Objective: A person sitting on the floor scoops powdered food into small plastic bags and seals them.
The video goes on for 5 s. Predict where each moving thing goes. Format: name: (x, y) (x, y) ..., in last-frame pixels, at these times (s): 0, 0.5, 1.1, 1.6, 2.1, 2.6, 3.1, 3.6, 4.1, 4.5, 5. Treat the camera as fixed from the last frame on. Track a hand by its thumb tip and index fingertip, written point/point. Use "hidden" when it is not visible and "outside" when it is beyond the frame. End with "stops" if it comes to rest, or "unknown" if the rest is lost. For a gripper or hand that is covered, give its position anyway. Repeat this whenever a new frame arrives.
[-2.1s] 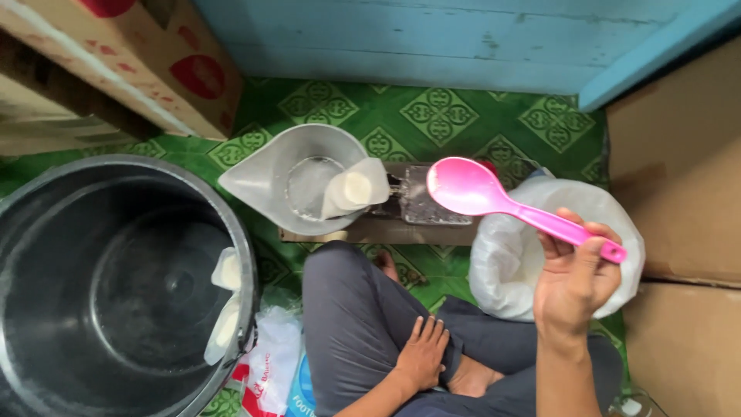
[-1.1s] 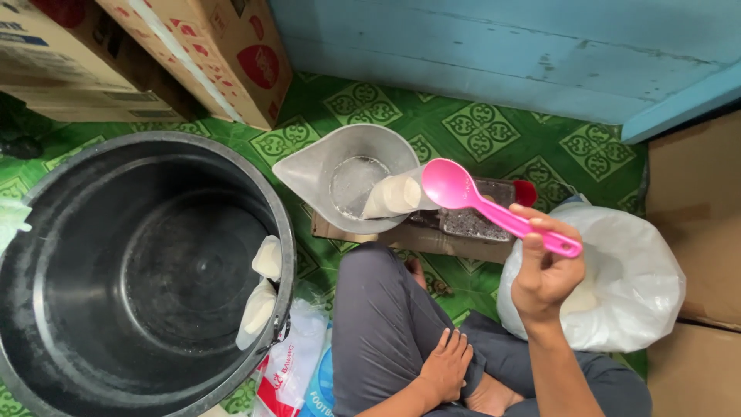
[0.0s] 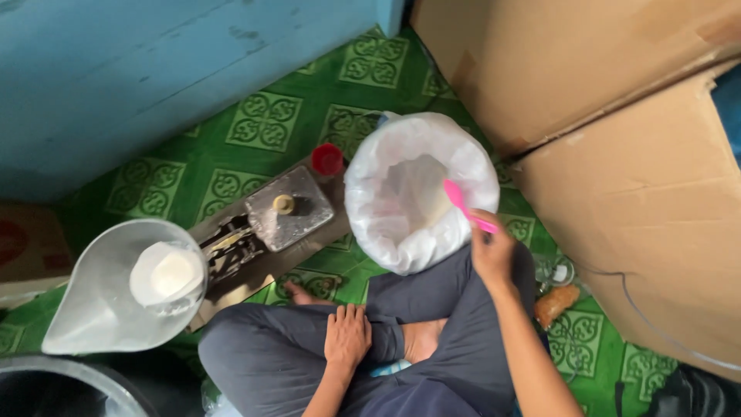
pink plastic spoon: (467, 210) (474, 187) (461, 181) (469, 192) (467, 196) (471, 175) (348, 170) (239, 217) (208, 240) (207, 233) (242, 204)
right hand: (472, 226)/(473, 215) (471, 199)/(470, 188) (470, 191)/(469, 185) (488, 193)/(487, 192) (507, 200)/(500, 197) (531, 183)/(524, 179) (413, 161)/(403, 154) (292, 201)/(286, 190) (249, 239)/(252, 227) (250, 228)/(251, 216) (295, 195)/(293, 182)

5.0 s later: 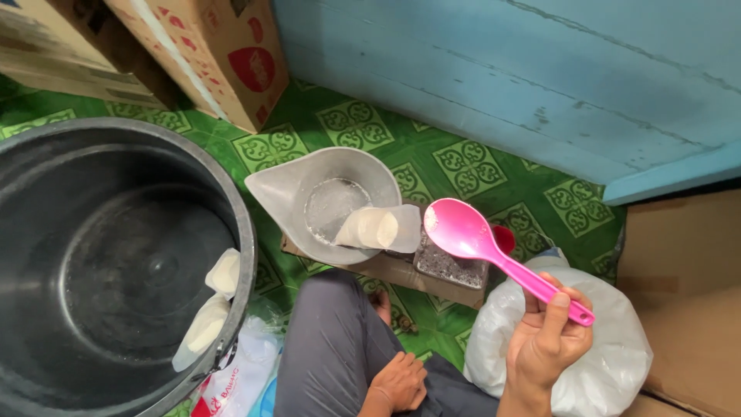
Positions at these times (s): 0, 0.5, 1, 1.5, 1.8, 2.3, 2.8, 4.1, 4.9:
pink plastic spoon: (496, 255) (484, 258) (463, 257) (492, 256) (558, 282) (608, 391) (587, 373) (625, 406) (572, 306)
right hand: (558, 298)/(567, 289) (530, 302)/(543, 297) (508, 301)/(521, 297) (550, 301)/(558, 288) (622, 334)/(617, 319) outside (595, 392)/(597, 386) outside (645, 366)/(635, 344)

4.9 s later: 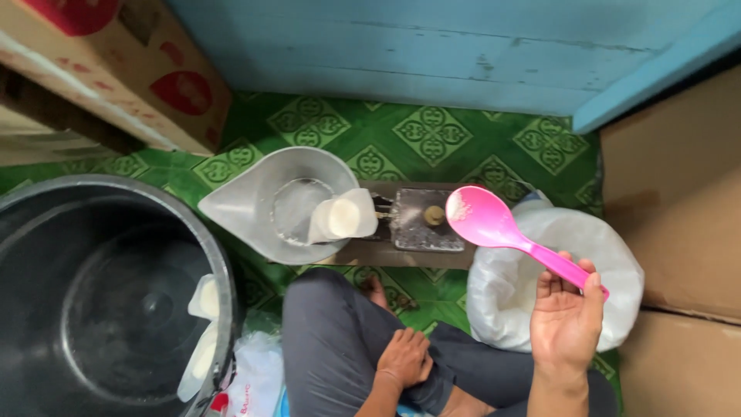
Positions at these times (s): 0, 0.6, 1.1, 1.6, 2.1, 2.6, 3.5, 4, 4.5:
pink plastic spoon: (521, 242) (421, 230) (406, 228) (414, 223) (443, 223) (435, 222) (413, 226) (403, 225) (423, 214)
right hand: (594, 280)/(583, 263) (478, 258)/(471, 246) (459, 257)/(454, 245) (473, 249)/(465, 236) (509, 252)/(498, 237) (500, 252)/(492, 238) (466, 254)/(462, 242) (453, 255)/(453, 244) (487, 240)/(477, 226)

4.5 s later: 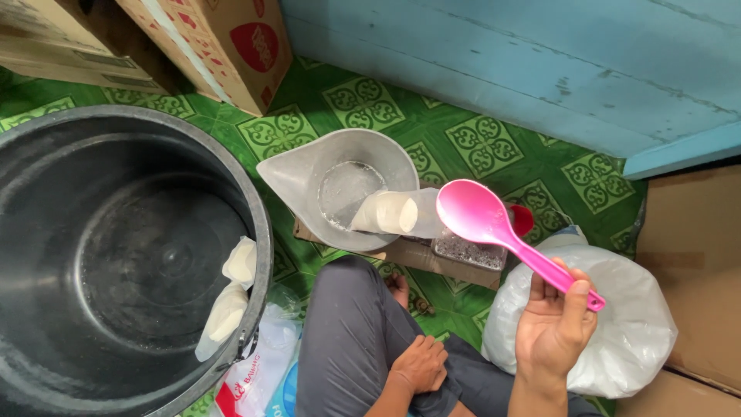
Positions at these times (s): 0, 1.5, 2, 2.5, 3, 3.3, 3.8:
pink plastic spoon: (512, 241) (509, 258) (478, 251) (506, 253) (605, 284) (656, 335) (630, 370)
right hand: (582, 287)/(573, 270) (562, 309)/(564, 299) (525, 299)/(526, 294) (564, 305)/(564, 291) (679, 349)/(671, 326) (719, 403)/(710, 378) (632, 398)/(639, 387)

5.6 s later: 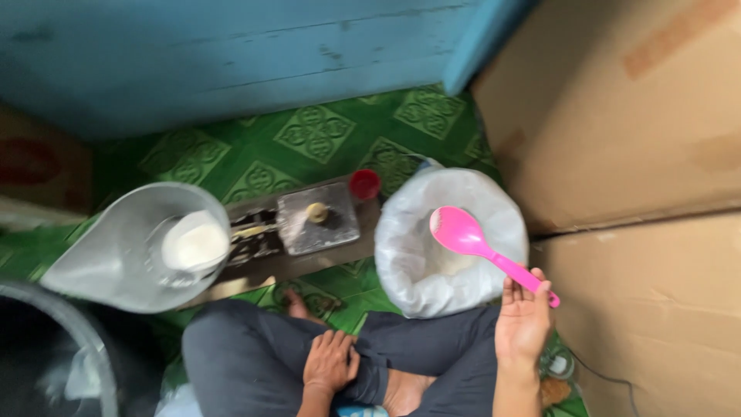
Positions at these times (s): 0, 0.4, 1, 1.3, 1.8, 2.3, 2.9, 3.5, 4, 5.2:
pink plastic spoon: (489, 253) (409, 230) (282, 238) (257, 244) (246, 246) (260, 239) (275, 233) (336, 227) (418, 231) (450, 237)
left hand: (352, 349)/(352, 340) (352, 349)/(349, 340) (349, 350)/(345, 348) (347, 353)/(343, 351) (347, 354)/(342, 352) (347, 352)/(343, 349) (347, 351)/(343, 348) (352, 347)/(347, 344) (358, 346)/(356, 339) (362, 346)/(361, 339)
right hand: (548, 287)/(534, 272) (472, 257)/(459, 240) (340, 254)/(332, 241) (309, 262)/(305, 250) (296, 264)/(292, 253) (314, 252)/(306, 241) (332, 246)/(323, 234) (397, 242)/(386, 229) (478, 254)/(466, 241) (509, 262)/(498, 249)

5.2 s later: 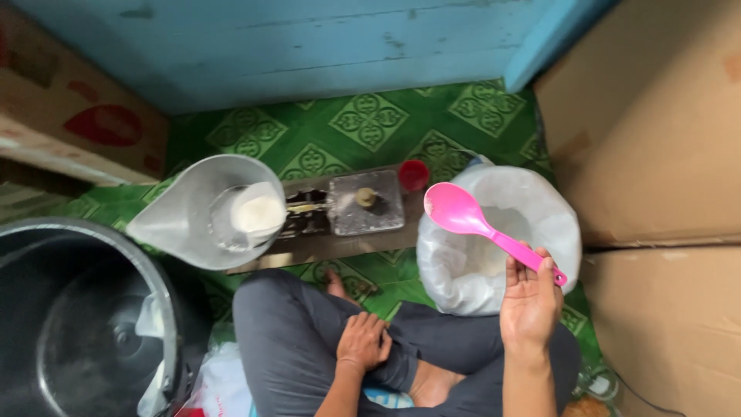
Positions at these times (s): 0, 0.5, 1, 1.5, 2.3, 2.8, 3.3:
pink plastic spoon: (489, 232) (376, 214) (291, 217) (285, 220) (361, 208) (500, 252) (476, 281)
left hand: (384, 332)/(384, 326) (377, 333)/(373, 330) (371, 335)/(367, 334) (369, 336)/(365, 335) (373, 331)/(369, 330) (378, 330)/(378, 324) (377, 334)/(375, 330)
right hand: (549, 264)/(538, 250) (435, 237)/(430, 223) (336, 245)/(336, 231) (329, 246)/(330, 234) (419, 228)/(410, 217) (551, 286)/(541, 272) (466, 310)/(462, 295)

